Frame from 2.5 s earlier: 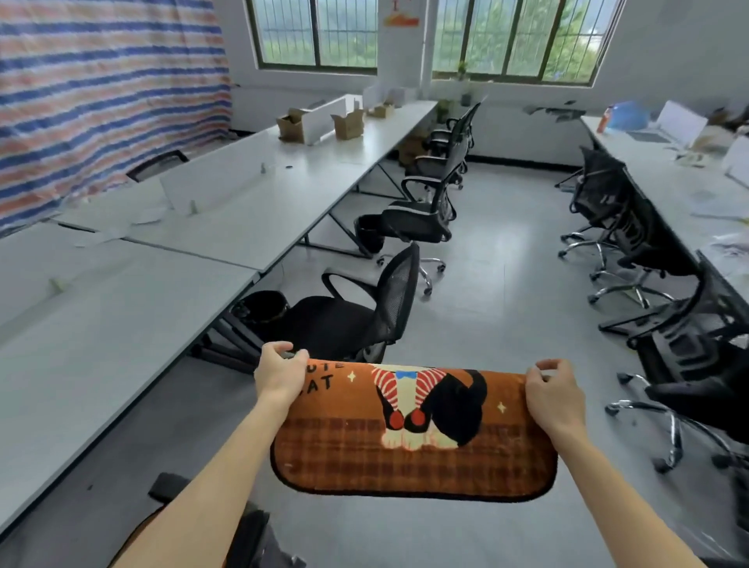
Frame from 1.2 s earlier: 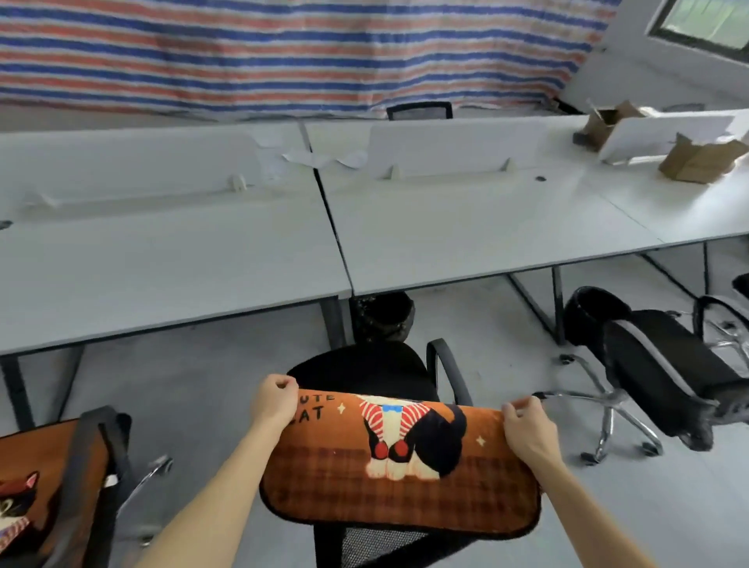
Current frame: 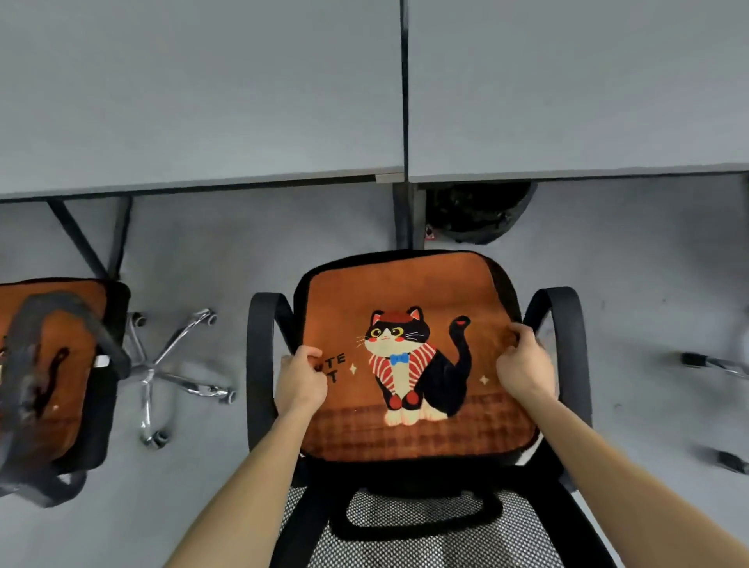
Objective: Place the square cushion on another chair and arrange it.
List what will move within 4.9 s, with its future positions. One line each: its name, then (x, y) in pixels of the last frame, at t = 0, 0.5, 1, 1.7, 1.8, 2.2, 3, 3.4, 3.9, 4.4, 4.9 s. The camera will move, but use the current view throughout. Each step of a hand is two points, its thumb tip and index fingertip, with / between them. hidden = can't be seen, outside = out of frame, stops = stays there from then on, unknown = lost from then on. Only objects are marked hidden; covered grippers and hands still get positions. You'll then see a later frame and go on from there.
left hand: (308, 372)/(318, 351) (320, 385)/(325, 362) (340, 374)/(340, 360) (366, 290)/(353, 261) (368, 290)/(353, 261) (371, 336)/(358, 307) (410, 440)/(395, 383) (396, 456)/(378, 385) (357, 397)/(340, 360) (314, 393)/(299, 377) (312, 384)/(301, 369)
right hand: (513, 354)/(512, 325) (503, 367)/(499, 340) (483, 361)/(495, 343) (435, 275)/(452, 250) (437, 275)/(463, 251) (452, 324)/(476, 299) (414, 425)/(440, 376) (420, 439)/(448, 382) (467, 389)/(496, 367) (508, 392)/(516, 392) (510, 395)/(514, 395)

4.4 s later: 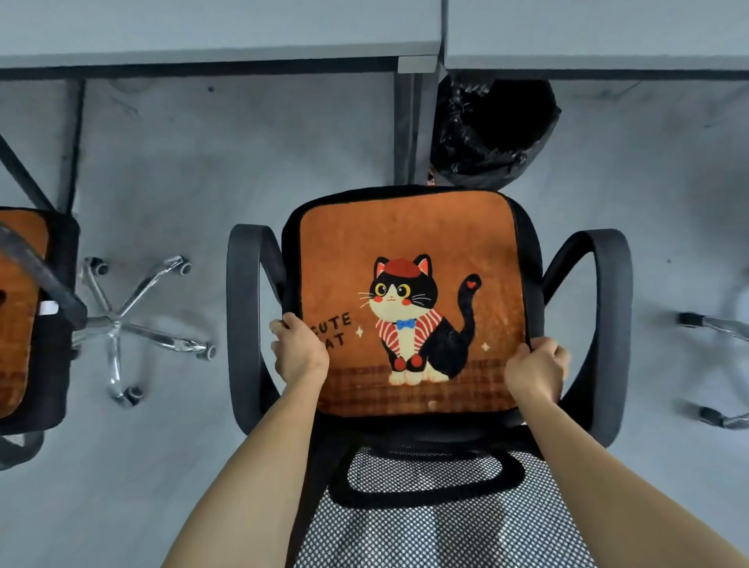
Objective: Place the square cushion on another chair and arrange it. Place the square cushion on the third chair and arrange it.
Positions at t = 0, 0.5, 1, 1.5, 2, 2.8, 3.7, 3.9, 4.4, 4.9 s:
left hand: (306, 346)/(288, 327) (304, 335)/(291, 319) (361, 319)/(320, 297) (365, 344)/(333, 307) outside/(271, 470) unknown
right hand: (526, 347)/(533, 346) (527, 349)/(530, 350) (486, 327)/(512, 305) (485, 355)/(501, 320) outside/(511, 527) unknown

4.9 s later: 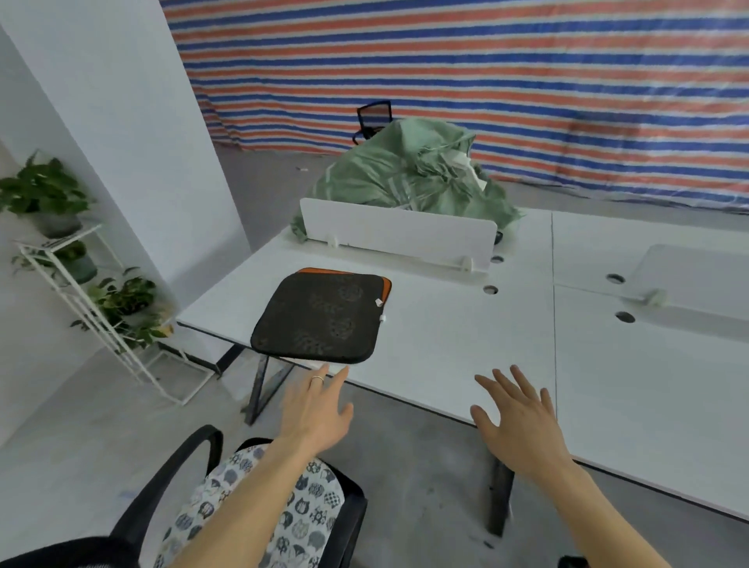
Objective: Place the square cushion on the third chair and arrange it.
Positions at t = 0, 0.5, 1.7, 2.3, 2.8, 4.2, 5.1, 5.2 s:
orange square cat cushion with dark underside: (321, 315) (321, 315) (322, 310) (320, 284) (441, 273) (460, 392) (734, 553) outside
left hand: (351, 399)/(344, 361) (376, 370)/(368, 350) (356, 333)/(353, 337) (355, 266)/(357, 259) (389, 205)/(392, 202) (402, 342)/(399, 350) (632, 410)/(630, 411) (700, 470)/(702, 472)
right hand: (475, 401)/(477, 370) (462, 387)/(465, 372) (446, 364)/(461, 350) (451, 354)/(466, 359) (490, 293)/(473, 311) (530, 405)/(541, 406) outside outside

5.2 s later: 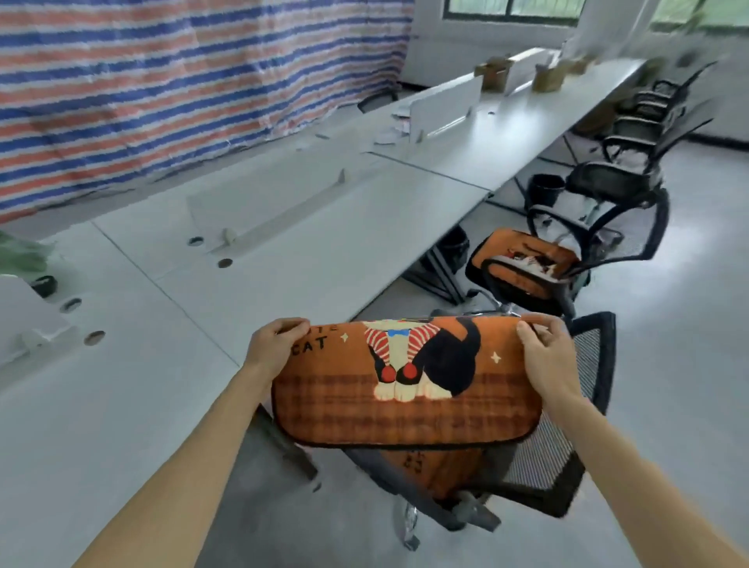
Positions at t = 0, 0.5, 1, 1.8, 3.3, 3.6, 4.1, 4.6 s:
orange square cat cushion with dark underside: (405, 349) outside outside outside outside (722, 73) (659, 107) (635, 133)
left hand: (307, 323)/(310, 323) (606, 270)/(613, 275) (728, 204)/(716, 211) outside (741, 49)/(737, 52) (682, 69)/(680, 73) (635, 110)/(634, 112) (624, 135)/(620, 136)
right hand: (521, 320)/(519, 318) outside outside outside outside outside (681, 90)/(677, 91) (644, 118)/(638, 122)

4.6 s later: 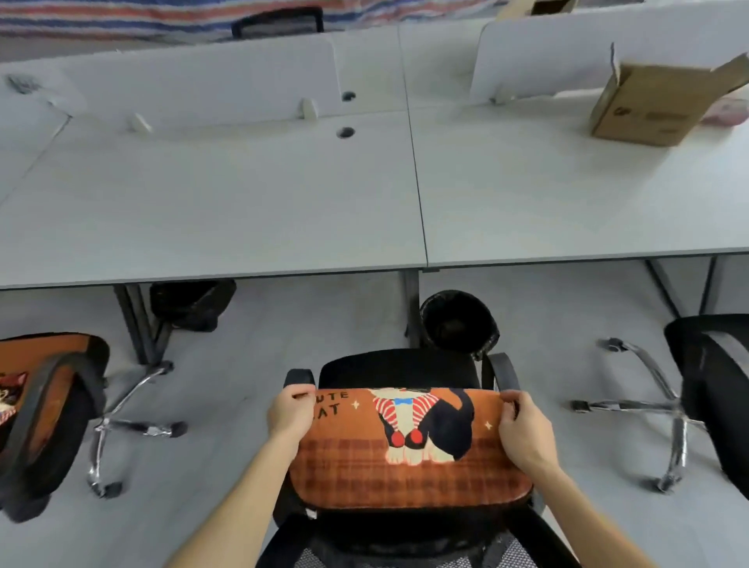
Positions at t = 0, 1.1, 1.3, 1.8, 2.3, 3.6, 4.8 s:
orange square cat cushion with dark underside: (410, 416) (403, 438) stops
left hand: (306, 393)/(315, 386) (341, 467)/(339, 455) (343, 442)/(342, 436) (379, 375)/(374, 356) (361, 377)/(347, 358) (391, 516)/(365, 452) (336, 459)/(320, 442)
right hand: (509, 406)/(504, 398) (468, 457)/(472, 437) (465, 440)/(470, 427) (419, 366)/(423, 350) (425, 363)/(445, 348) (406, 479)/(458, 446) (460, 435)/(479, 424)

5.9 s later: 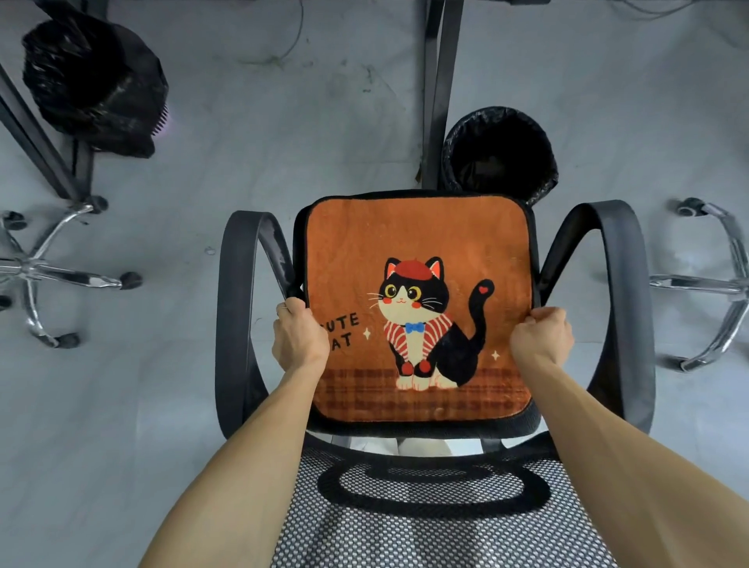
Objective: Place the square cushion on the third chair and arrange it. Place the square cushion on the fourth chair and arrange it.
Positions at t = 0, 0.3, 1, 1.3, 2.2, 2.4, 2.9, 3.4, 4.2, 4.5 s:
left hand: (304, 315)/(299, 310) (313, 323)/(306, 311) (314, 312)/(303, 304) (378, 327)/(357, 287) (240, 365)/(212, 289) unknown
right hand: (535, 326)/(537, 318) (544, 327)/(545, 319) (541, 328)/(541, 318) (505, 337)/(518, 299) (400, 352)/(386, 303) unknown

